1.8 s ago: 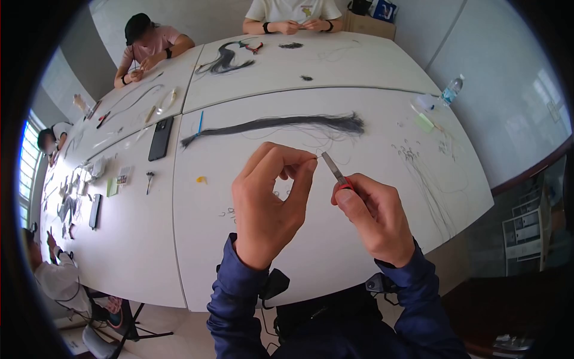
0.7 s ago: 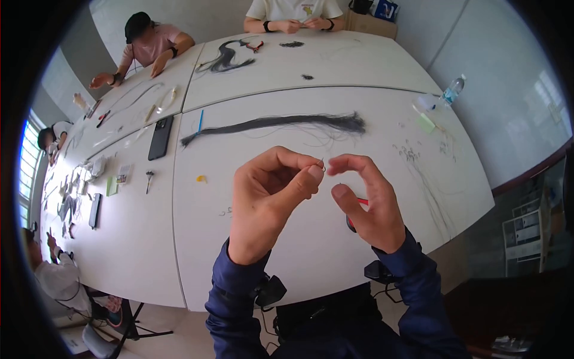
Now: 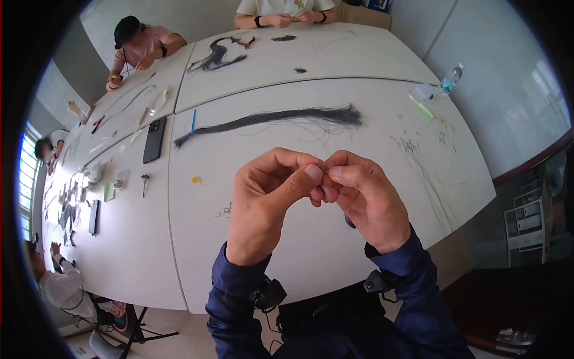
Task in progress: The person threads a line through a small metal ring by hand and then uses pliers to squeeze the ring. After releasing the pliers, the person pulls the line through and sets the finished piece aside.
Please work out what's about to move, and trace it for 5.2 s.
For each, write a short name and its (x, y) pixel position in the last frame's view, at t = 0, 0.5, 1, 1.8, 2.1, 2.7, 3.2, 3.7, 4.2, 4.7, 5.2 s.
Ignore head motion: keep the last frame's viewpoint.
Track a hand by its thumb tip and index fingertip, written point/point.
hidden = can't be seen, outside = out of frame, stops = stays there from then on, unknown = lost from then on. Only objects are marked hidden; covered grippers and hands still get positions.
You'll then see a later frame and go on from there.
small metal hook with line attached: (324, 167) (321, 171) (320, 173) (327, 168) (329, 169) (331, 171) (333, 171) (326, 168) (322, 172) (335, 161) (329, 164)
left hand: (312, 170)/(318, 167) (312, 174)/(318, 175) (306, 174)/(310, 175) (308, 171)/(319, 168) (309, 171)/(323, 168) (309, 170)/(325, 168) (314, 170)/(324, 165) (314, 165)/(323, 159) (309, 167)/(320, 164) (315, 168)/(326, 160) (315, 172)/(314, 152)
right hand: (338, 169)/(323, 179) (334, 173)/(321, 183) (327, 177)/(320, 184) (330, 172)/(326, 180) (330, 176)/(331, 180) (330, 182)/(338, 180) (334, 175)/(339, 175) (329, 177)/(334, 172) (324, 184)/(327, 175) (344, 171)/(343, 167) (353, 166)/(338, 177)

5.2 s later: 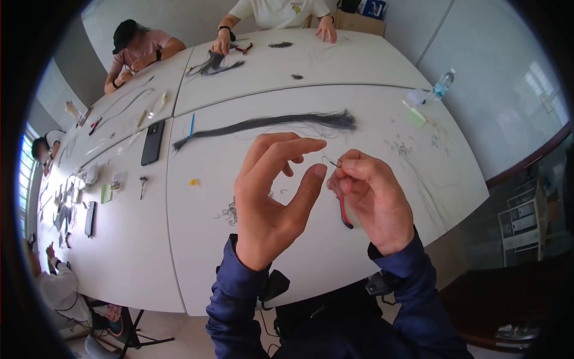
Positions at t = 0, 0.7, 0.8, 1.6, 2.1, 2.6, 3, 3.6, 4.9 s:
small metal hook with line attached: (329, 161) (331, 165) (330, 164) (322, 164) (325, 166) (324, 170) (323, 168) (324, 171) (323, 173)
left hand: (317, 168)/(316, 149) (320, 176)/(316, 166) (318, 174)/(314, 165) (310, 171)/(310, 162) (312, 171)/(311, 167) (315, 174)/(314, 170) (310, 173)/(308, 165) stops
right hand: (351, 162)/(338, 173) (345, 162)/(334, 176) (346, 160)/(331, 169) (333, 162)/(327, 164) (334, 164)/(332, 167) (330, 171)/(329, 172) (333, 171)/(330, 171) (332, 172)/(329, 176) (332, 175)/(334, 174)

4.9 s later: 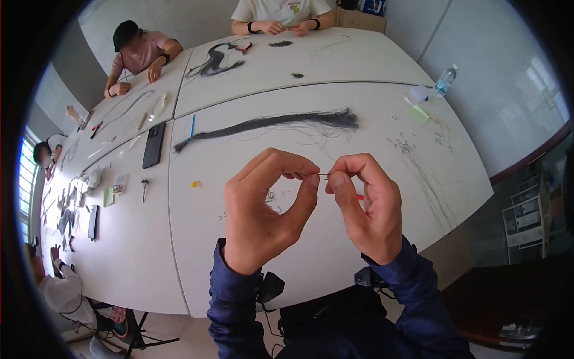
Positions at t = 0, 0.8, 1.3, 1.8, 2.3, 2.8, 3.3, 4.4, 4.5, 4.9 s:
small metal hook with line attached: (324, 176) (322, 181) (324, 182) (320, 186) (321, 184) (320, 188) (316, 187) (321, 182) stops
left hand: (309, 179)/(309, 173) (308, 186)/(305, 182) (310, 182)/(308, 181) (308, 186)/(306, 182) (310, 185)/(307, 182) (308, 189)/(309, 187) (305, 187)/(305, 186) (313, 186)/(311, 181) (314, 185)/(312, 179) (313, 182)/(310, 176)
right hand: (332, 178)/(335, 176) (332, 184)/(337, 177) (337, 182)/(338, 179) (330, 184)/(333, 182) (331, 183)/(334, 179) (329, 187)/(330, 183) (323, 186)/(325, 182) (328, 184)/(330, 177) (328, 184)/(331, 178) (325, 188)/(329, 180)

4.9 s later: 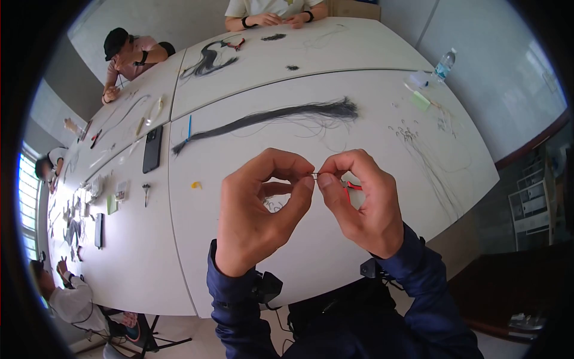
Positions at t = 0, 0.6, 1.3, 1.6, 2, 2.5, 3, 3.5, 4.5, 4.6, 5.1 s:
red-handled pliers: (350, 188) (355, 189) (342, 191) (338, 186) (339, 186) (341, 189) (353, 190) (359, 193) stops
small metal hook with line attached: (315, 175) (306, 160) (308, 160) (312, 160) (312, 160) (314, 168) (325, 172) (348, 189) (524, 188) (531, 197) (529, 188)
left hand: (308, 178)/(304, 171) (297, 161)/(295, 156) (299, 162)/(296, 157) (303, 165)/(301, 158) (303, 164)/(301, 158) (302, 169)/(301, 163) (314, 174)/(314, 163) (332, 187)/(328, 155) (352, 229)/(368, 218) (352, 237)/(369, 227) (330, 230)/(342, 210)
right hand: (321, 183)/(325, 175) (354, 204)/(362, 179) (348, 198)/(343, 190) (341, 193)/(339, 190) (340, 192)/(342, 190) (341, 198)/(345, 194) (354, 195)/(359, 186) (344, 206)/(356, 184) (529, 194)/(526, 187) (537, 205)/(535, 198) (531, 191)/(529, 186)

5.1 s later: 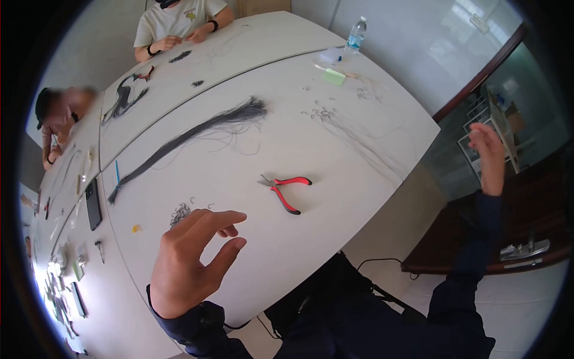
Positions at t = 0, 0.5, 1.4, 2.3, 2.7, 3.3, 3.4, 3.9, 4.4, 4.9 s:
small metal hook with line attached: (472, 128) (328, 101) hidden hidden hidden hidden hidden hidden hidden hidden
single thin strand of line: hidden hidden (260, 147) (247, 132) (274, 79) (175, 160) (178, 160) (150, 155) (201, 141) (186, 138)
left hand: (238, 243)/(239, 220) (207, 234)/(202, 207) outside outside/(250, 354) (82, 307)/(98, 292) (168, 173)/(161, 153) (174, 178)/(172, 166) (81, 200)/(88, 203) (114, 182)/(100, 158) (168, 162)/(170, 162)
right hand: (476, 131)/(471, 126) (334, 103)/(330, 103) (268, 142)/(267, 135) (248, 137)/(248, 134) (291, 69)/(283, 60) (184, 153)/(190, 145) (181, 154)/(187, 149) (223, 115)/(223, 128) (232, 126)/(234, 122) (206, 138)/(221, 145)

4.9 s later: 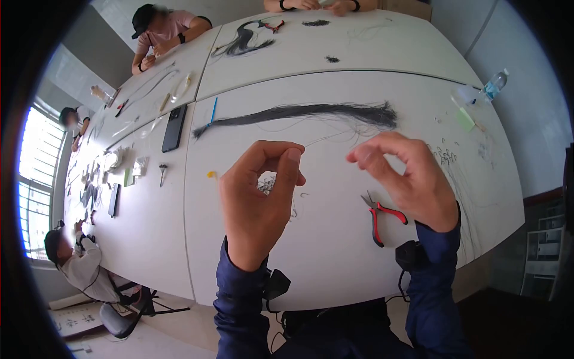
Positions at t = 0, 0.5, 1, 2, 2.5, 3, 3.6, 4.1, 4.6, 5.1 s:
single thin strand of line: (327, 137) (368, 167) (376, 174) (391, 189) (347, 137) (322, 129) (322, 149) (318, 149) (319, 142) (318, 142)
small bare metal hook: hidden hidden hidden (260, 174) (276, 145) (324, 154) (319, 148) (316, 145) (313, 135) (315, 137)
left hand: (295, 155)/(297, 154) (332, 189)/(335, 184) (266, 186)/(265, 175) (255, 175)/(256, 172) (266, 150)/(269, 150) (314, 161)/(315, 162) (310, 145)/(318, 157) (305, 144)/(314, 158) (304, 141)/(313, 143) (308, 139)/(314, 148)
right hand: (356, 154)/(360, 161) (428, 98)/(411, 105) (511, 114)/(493, 97) (463, 110)/(445, 102) (368, 127)/(358, 135) (333, 158)/(332, 152) (329, 159)/(332, 148) (324, 160)/(330, 148) (324, 151)/(323, 148) (319, 165)/(319, 169)

